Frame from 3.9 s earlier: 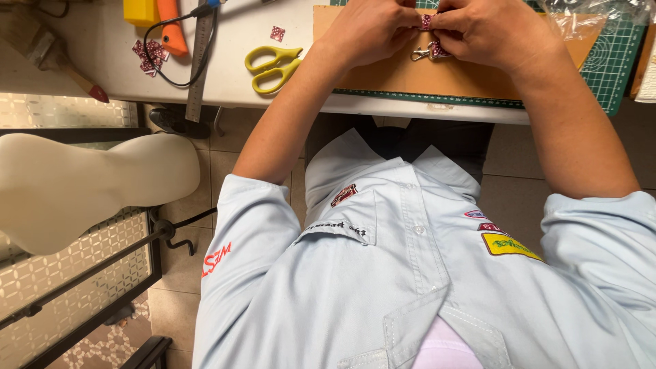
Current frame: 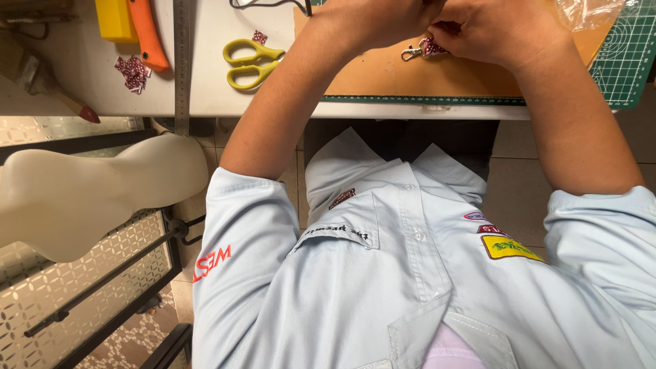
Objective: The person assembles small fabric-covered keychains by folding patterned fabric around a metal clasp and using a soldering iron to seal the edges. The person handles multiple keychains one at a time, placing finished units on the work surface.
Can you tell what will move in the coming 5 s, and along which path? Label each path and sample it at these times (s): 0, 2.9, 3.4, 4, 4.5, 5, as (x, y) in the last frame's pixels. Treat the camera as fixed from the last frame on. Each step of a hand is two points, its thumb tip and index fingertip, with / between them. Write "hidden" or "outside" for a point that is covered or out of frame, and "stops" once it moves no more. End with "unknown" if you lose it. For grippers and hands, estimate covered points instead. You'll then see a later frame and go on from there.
patterned fabric keychain with black buckle and metal clasp: hidden (410, 16) (410, 19) (410, 18) (421, 17) (427, 11)
right hand: (435, 29)/(436, 22) (430, 28)/(428, 20) (427, 30)/(428, 21) (428, 33)/(426, 24) (425, 36)/(425, 26) (434, 18)/(425, 1)

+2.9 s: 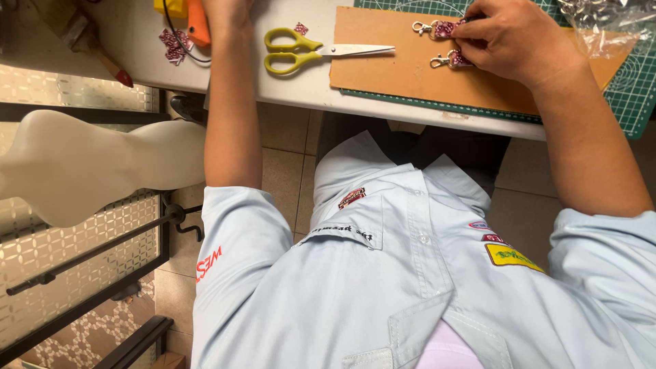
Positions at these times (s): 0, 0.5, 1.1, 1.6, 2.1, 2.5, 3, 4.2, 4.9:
patterned fabric keychain with black buckle and metal clasp: (445, 30) (444, 32) (445, 31) (456, 32) (461, 27) (466, 40) (477, 60) (487, 32) (517, 26)
blue-handled soldering iron: hidden hidden hidden hidden hidden hidden hidden outside (385, 79)
right hand: (461, 44)/(461, 36) (459, 44)/(460, 36) (460, 47)/(459, 39) (457, 49)/(458, 40) (467, 33)/(462, 17) (490, 44)/(481, 38) (487, 66)/(487, 55) (497, 46)/(502, 29) (517, 48)/(532, 23)

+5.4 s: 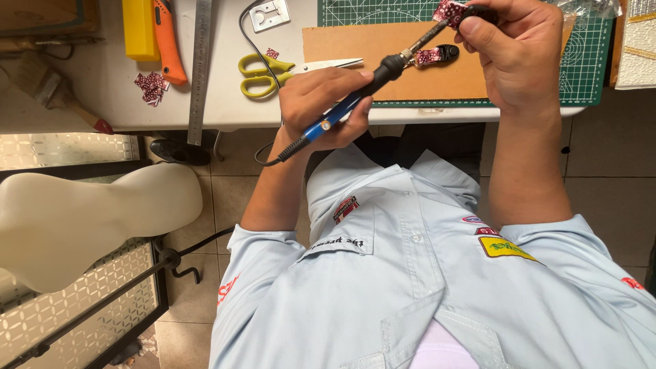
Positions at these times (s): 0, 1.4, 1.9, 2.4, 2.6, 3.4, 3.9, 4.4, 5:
patterned fabric keychain with black buckle and metal clasp: (457, 13) (455, 19) (453, 20) (454, 21) (455, 21) (432, 48) (422, 47) (427, 41) (452, 17)
blue-handled soldering iron: (359, 95) (377, 99) (379, 96) (375, 97) (375, 97) (370, 47) (357, 59) (364, 50) (328, 42)
left hand: (365, 96)/(365, 72) (378, 101)/(386, 81) (378, 100)/(391, 79) (374, 103)/(397, 77) (375, 104)/(396, 78) (416, 56)/(386, 36) (407, 68)/(372, 44) (411, 50)/(387, 38) (342, 65)/outside
right hand: (468, 24)/(470, 8) (457, 29)/(459, 19) (456, 31)/(456, 22) (459, 31)/(457, 21) (459, 32)/(459, 21) (433, 59)/(431, 44) (434, 50)/(437, 14) (438, 39)/(437, 33) (468, 17)/(465, 24)

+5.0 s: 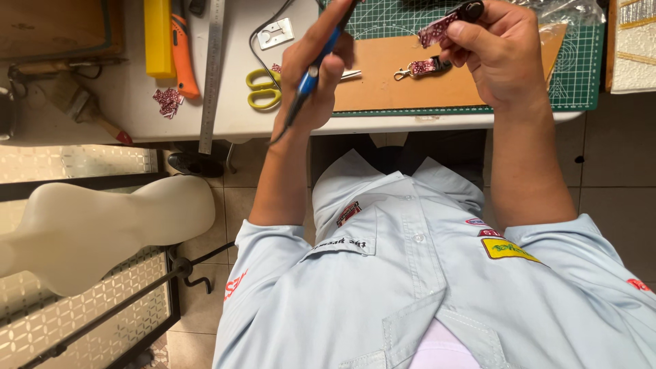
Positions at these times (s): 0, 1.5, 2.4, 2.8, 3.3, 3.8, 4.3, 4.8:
patterned fabric keychain with black buckle and metal clasp: (443, 27) (452, 19) (449, 11) (419, 46) (421, 45) (448, 23) stops
blue-handled soldering iron: (326, 49) (372, 91) (365, 94) (377, 61) (353, 55) (356, 90) (365, 91) (380, 95)
left hand: (339, 68)/(343, 1) (393, 87)/(391, 64) (390, 94)/(382, 64) (418, 70)/(401, 37) (393, 58)/(380, 29) (375, 84)/(366, 65) (382, 83)/(381, 66) (389, 91)/(399, 71)
right hand: (458, 25)/(455, 32) (458, 24)/(458, 16) (456, 14)/(453, 19) (427, 47)/(426, 45) (429, 50)/(429, 40) (460, 28)/(460, 21) stops

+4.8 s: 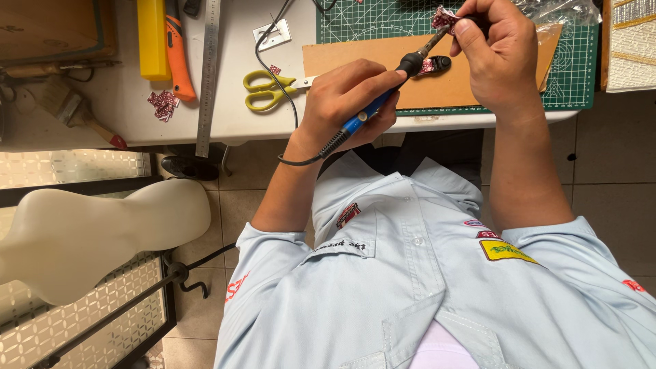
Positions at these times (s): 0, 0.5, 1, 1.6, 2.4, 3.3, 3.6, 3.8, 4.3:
patterned fabric keychain with black buckle and metal clasp: (449, 19) (446, 18) (414, 59) (414, 58) (452, 16) (452, 12) (456, 3) (435, 27) (416, 47)
blue-handled soldering iron: (381, 96) (373, 93) (364, 67) (365, 62) (345, 73) (361, 88) (362, 87) (337, 59) (354, 57)
left hand: (390, 93)/(401, 73) (385, 91)/(393, 71) (416, 77)/(383, 56) (408, 81)/(385, 58) (377, 84)/(367, 20) (390, 79)/(386, 57) (386, 84)/(380, 55) (380, 50)/(371, 29) (399, 47)/(381, 36)
right hand: (461, 24)/(457, 24) (455, 15)/(454, 19) (426, 57)/(424, 51) (428, 50)/(429, 41) (464, 18)/(461, 29) (453, 24)/(455, 14) (463, 4)/(459, 11) (444, 28)/(442, 36) (425, 51)/(418, 52)

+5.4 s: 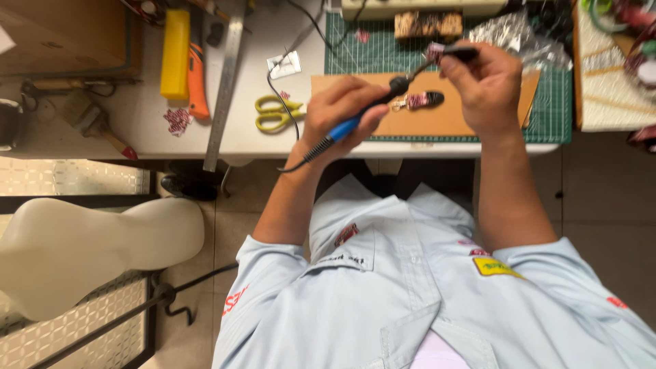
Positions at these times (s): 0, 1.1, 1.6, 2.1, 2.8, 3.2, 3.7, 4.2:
patterned fabric keychain with black buckle and metal clasp: (445, 52) (405, 91) (420, 73) (409, 74) (436, 82) (433, 89) (438, 85) (434, 72)
blue-handled soldering iron: (364, 111) (381, 75) hidden hidden (242, 50) stops
right hand: (444, 61)/(444, 57) (411, 93)/(411, 92) (429, 68)/(435, 62) (425, 67)/(424, 63) (446, 90)/(448, 77) (449, 87)/(454, 67) (447, 97)/(452, 72) (456, 62)/(459, 63)

